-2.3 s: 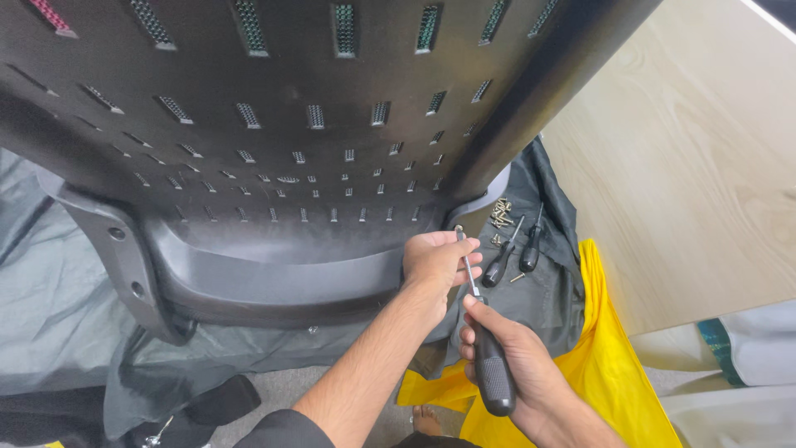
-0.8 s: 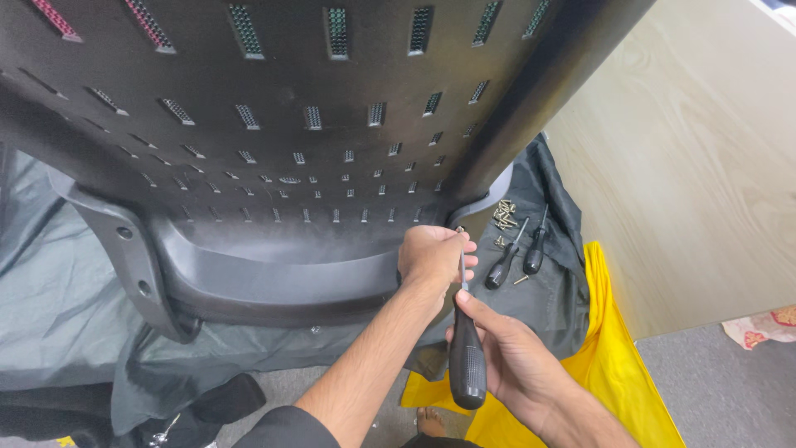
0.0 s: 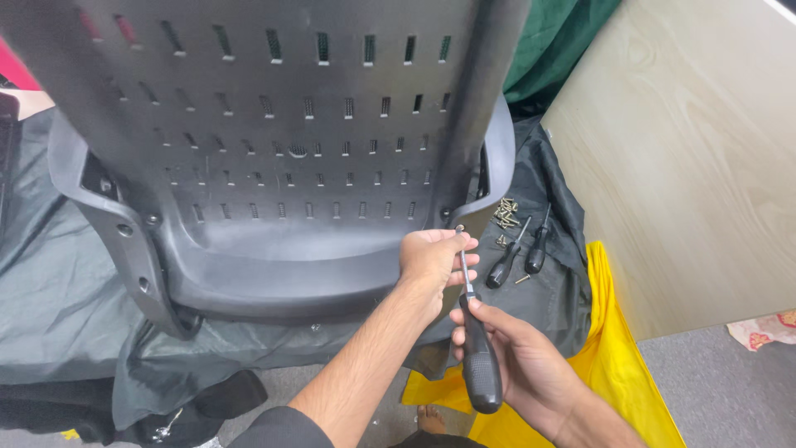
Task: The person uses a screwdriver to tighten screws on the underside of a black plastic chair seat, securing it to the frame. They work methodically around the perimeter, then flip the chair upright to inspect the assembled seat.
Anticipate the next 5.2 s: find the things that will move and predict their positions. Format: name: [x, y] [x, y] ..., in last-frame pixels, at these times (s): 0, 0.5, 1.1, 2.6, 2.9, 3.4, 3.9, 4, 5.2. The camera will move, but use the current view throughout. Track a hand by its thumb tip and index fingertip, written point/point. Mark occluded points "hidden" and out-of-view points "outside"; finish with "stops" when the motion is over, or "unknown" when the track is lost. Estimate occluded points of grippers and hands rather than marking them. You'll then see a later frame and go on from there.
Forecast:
large black-handled screwdriver: [475, 336] [466, 346] [433, 339] [421, 287] [420, 289] [413, 268] [413, 253] [420, 238] [170, 143]
black perforated chair backrest: [296, 118] [296, 118] [296, 118] [296, 118] [288, 109] [283, 101] [299, 68] [306, 65] [9, 26]
left hand: [463, 236]/[465, 237] [452, 242]/[455, 242] [408, 225]/[435, 239] [369, 209]/[360, 221] [273, 236]/[277, 253] [273, 241]/[272, 242] [266, 226]/[267, 220] [271, 216]/[271, 210] outside
right hand: [477, 304]/[451, 320] [465, 322]/[447, 340] [467, 242]/[479, 251] [399, 294]/[393, 299] [396, 259]/[393, 270] [396, 234]/[397, 241] [400, 218]/[397, 216] [406, 206]/[407, 208] [113, 78]/[136, 93]

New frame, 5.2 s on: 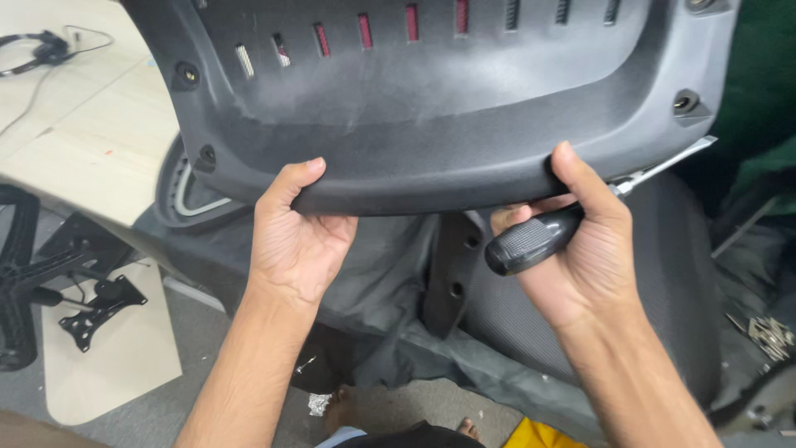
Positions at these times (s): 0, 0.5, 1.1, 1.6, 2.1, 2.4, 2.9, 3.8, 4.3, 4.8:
large black-handled screwdriver: [572, 219] [371, 197] [366, 229] [413, 318] [527, 329] [604, 354] outside outside outside outside
black perforated chair backrest: [442, 50] [225, 83] [253, 128] [249, 96] stops
black mesh chair seat with armrests: [585, 311] [585, 311] [585, 311] [585, 311] [585, 311] [585, 311] [585, 311] [600, 287] [706, 372] outside
left hand: [318, 167]/[314, 160] [209, 221]/[211, 218] [196, 197]/[214, 206] [384, 268]/[396, 272] [533, 295]/[538, 301] [565, 295]/[563, 303] [454, 221]/[445, 241] [427, 143]/[415, 132] [412, 174]/[402, 166] [457, 209]/[453, 212]
right hand: [562, 147]/[561, 160] [342, 155]/[357, 168] [347, 189]/[336, 206] [392, 304]/[391, 316] [505, 342]/[512, 352] [581, 361]/[579, 379] outside outside outside outside

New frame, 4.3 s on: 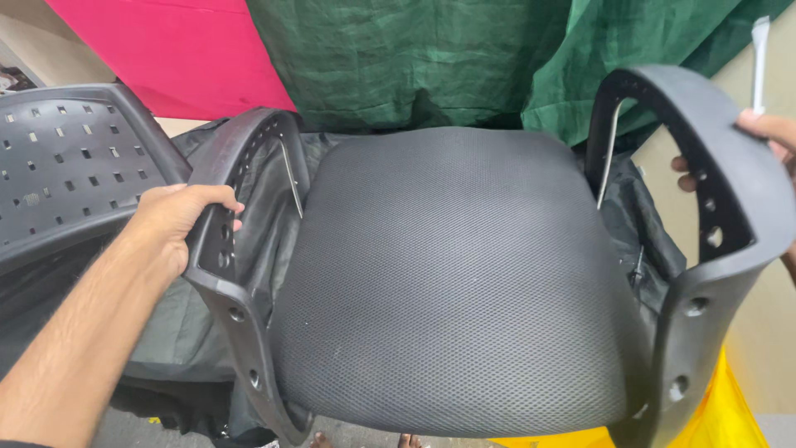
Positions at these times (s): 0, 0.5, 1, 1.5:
large black-handled screwdriver: [759, 100] outside outside outside
black mesh chair seat with armrests: [458, 274] [581, 237] [584, 213] [502, 302]
left hand: [234, 201]/[224, 196] [303, 219]/[303, 223] [417, 258]/[427, 229] [506, 50]/[478, 103]
right hand: [752, 117]/[688, 136] [752, 109]/[707, 127] [763, 130]/[723, 140] [773, 180]/[736, 179]

